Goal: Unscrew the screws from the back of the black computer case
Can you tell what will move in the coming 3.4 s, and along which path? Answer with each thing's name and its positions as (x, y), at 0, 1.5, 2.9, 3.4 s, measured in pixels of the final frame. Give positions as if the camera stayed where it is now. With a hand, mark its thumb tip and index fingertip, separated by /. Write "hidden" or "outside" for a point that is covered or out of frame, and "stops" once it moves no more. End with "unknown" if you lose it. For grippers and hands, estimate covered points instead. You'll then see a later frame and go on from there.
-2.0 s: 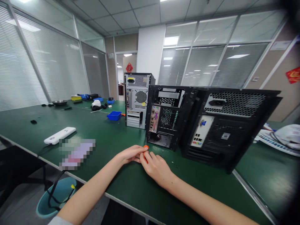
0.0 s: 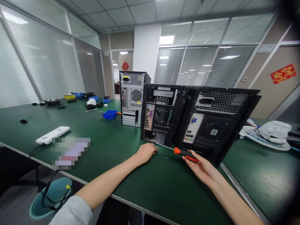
orange and black screwdriver: (180, 152) (184, 148) (190, 147) (200, 144)
small metal screw: hidden (155, 142) (162, 135) (173, 126)
left hand: (154, 153)/(157, 153) (156, 141)/(154, 141) (154, 131)/(153, 131) (178, 111)/(171, 103)
right hand: (188, 153)/(189, 151) (199, 151)/(199, 147) (199, 152)/(205, 147) (211, 149)/(210, 146)

